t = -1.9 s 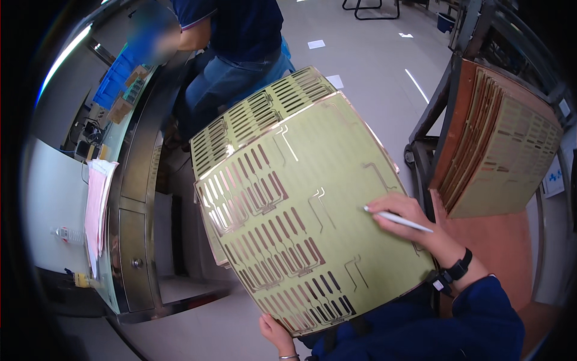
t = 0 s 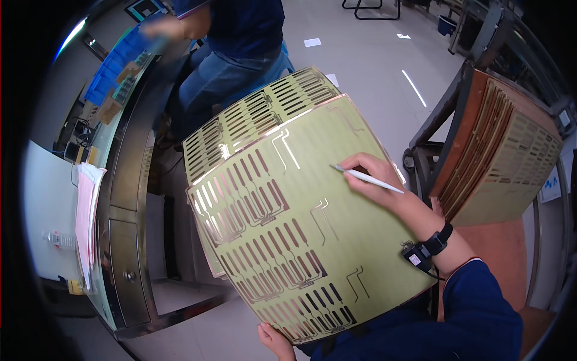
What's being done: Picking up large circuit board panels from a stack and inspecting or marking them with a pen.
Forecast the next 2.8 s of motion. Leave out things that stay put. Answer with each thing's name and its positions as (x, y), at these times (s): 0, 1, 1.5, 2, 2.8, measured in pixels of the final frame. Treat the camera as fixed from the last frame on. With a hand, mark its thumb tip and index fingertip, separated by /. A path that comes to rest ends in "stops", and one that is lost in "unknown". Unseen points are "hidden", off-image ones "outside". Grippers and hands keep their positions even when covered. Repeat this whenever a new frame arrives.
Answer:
white pen: (368, 179) (354, 154) (353, 153) (353, 159) (372, 209)
left hand: (263, 323)/(272, 329) (266, 323)/(274, 323) (266, 323)/(275, 325) (267, 319)/(277, 325) (277, 325)/(283, 324)
right hand: (351, 176)/(348, 169) (335, 153)/(332, 148) (333, 154)/(331, 148) (333, 160)/(331, 153) (346, 200)/(330, 186)

